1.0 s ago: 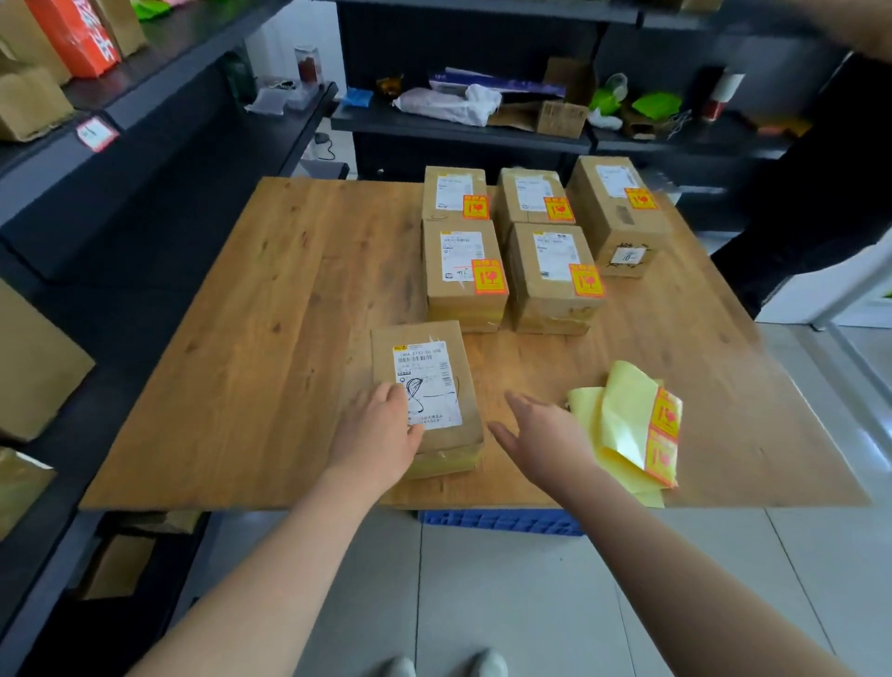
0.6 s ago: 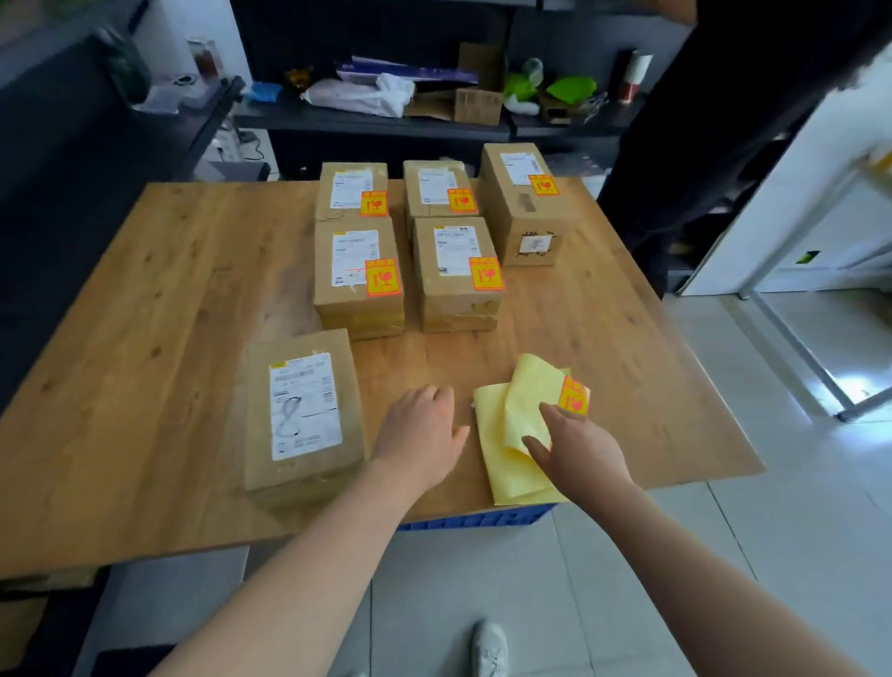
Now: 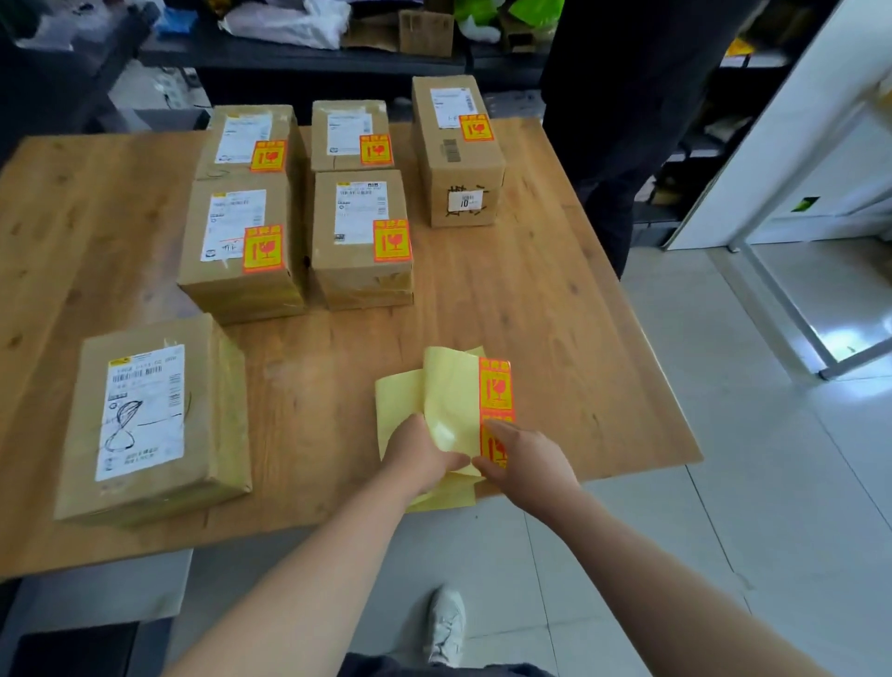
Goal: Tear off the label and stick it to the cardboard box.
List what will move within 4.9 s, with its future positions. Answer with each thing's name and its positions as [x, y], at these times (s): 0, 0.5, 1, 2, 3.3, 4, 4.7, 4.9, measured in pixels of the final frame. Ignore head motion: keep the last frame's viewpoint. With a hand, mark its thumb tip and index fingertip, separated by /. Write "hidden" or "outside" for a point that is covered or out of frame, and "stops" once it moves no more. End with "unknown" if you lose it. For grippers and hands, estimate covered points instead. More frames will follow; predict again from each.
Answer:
yellow sticker backing sheet: [446, 416] [444, 401] [441, 391] [421, 412] [426, 401] stops
red and yellow fragile sticker: [495, 438] [492, 405] [483, 393] [539, 381] [241, 427] [124, 451] stops
left hand: [470, 457]/[439, 431] [474, 435]/[454, 401] [465, 423]/[441, 386] [394, 432]/[379, 410] [252, 415]/[256, 435] [147, 430]/[140, 456] stops
right hand: [476, 451]/[479, 421] [487, 437]/[487, 417] [481, 423]/[481, 415] [563, 394]/[558, 409] [302, 406]/[309, 424] [202, 426]/[209, 448] stops

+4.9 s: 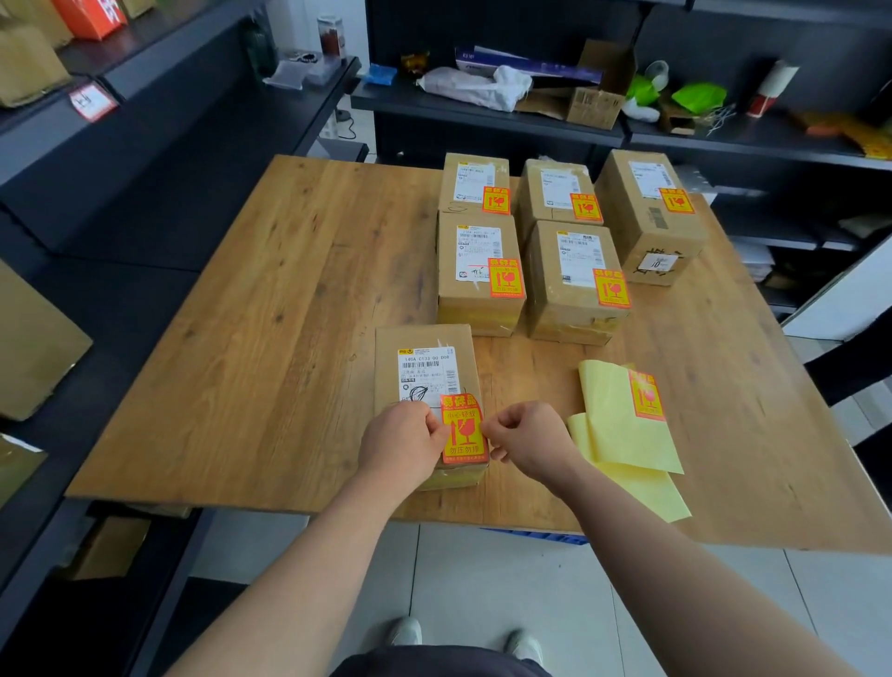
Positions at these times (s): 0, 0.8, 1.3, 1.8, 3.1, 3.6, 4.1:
red and yellow fragile sticker: [463, 429] [433, 426] [398, 433] stops
left hand: [446, 418]/[436, 436] [417, 420]/[407, 441] [386, 427]/[370, 448] [383, 427]/[365, 453] [380, 431]/[386, 391] [377, 430]/[379, 387] [376, 429]/[378, 385]
right hand: [481, 419]/[483, 440] [460, 421]/[465, 441] [428, 428]/[435, 449] [423, 424]/[429, 443] [411, 422]/[417, 382] [404, 461]/[396, 419] [436, 459]/[423, 410]

